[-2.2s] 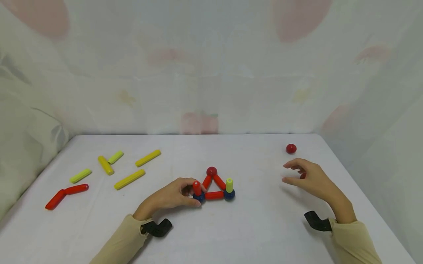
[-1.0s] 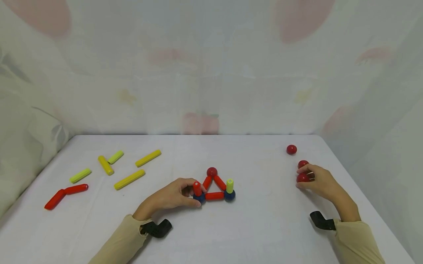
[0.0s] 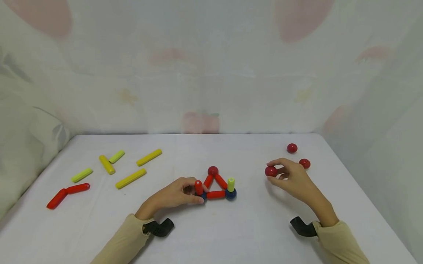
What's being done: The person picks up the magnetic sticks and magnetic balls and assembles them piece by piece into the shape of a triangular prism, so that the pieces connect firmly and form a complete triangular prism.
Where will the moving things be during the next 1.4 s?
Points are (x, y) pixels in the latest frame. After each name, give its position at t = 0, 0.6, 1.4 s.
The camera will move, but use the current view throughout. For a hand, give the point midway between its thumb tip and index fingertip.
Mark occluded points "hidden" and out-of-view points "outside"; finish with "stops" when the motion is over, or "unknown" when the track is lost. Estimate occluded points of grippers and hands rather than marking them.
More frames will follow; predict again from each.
red magnetic ball: (271, 172) (252, 168) (229, 167)
right hand: (265, 174) (245, 170) (221, 170)

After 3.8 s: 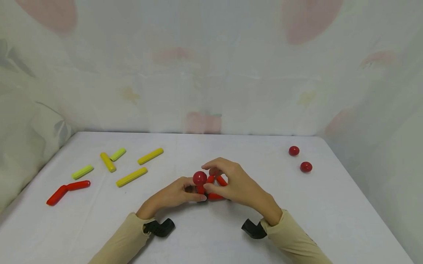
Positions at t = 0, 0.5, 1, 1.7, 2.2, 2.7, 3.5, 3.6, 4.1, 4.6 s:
red magnetic ball: (306, 167) (306, 167) (306, 167) (306, 167) (306, 167) (306, 167) (306, 167) (306, 167) (303, 168) (294, 163)
right hand: (199, 180) (216, 175) (236, 172) (261, 164) (276, 160) (288, 162) (295, 167) (295, 167) (295, 167) (289, 163)

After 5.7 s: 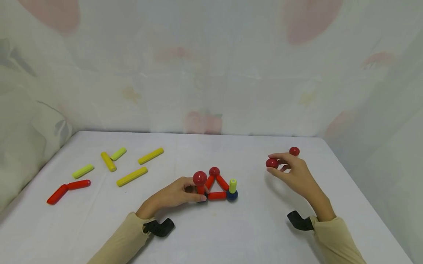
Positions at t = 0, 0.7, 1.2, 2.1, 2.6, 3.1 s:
red magnetic ball: (272, 164) (260, 167) (246, 171) (233, 176) stops
left hand: (201, 197) (200, 198) (201, 198) (201, 198) (201, 198) (190, 189)
right hand: (266, 164) (252, 169) (239, 172) (226, 178) (227, 184) (227, 197)

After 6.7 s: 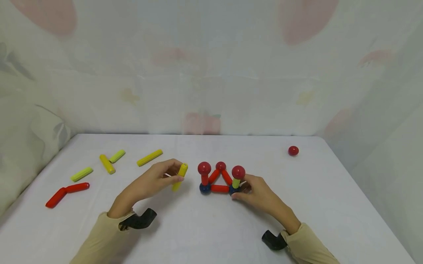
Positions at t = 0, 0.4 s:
long yellow magnetic stick: (180, 177) (189, 187)
left hand: (179, 176) (187, 186)

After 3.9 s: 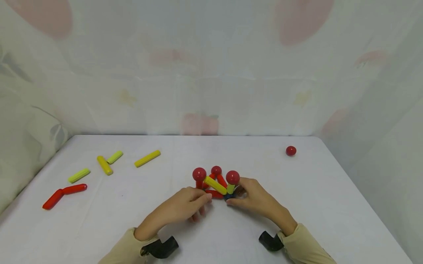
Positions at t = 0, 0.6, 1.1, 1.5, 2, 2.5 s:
left hand: (206, 202) (193, 192) (178, 177) (163, 166) (147, 158) (128, 156)

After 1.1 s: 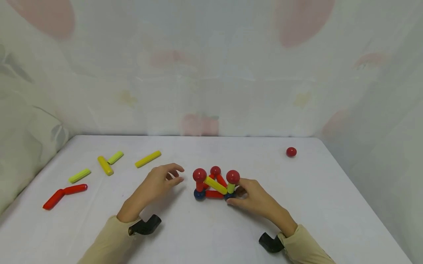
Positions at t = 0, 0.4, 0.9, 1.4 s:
left hand: (178, 177) (163, 166) (148, 159) (128, 157)

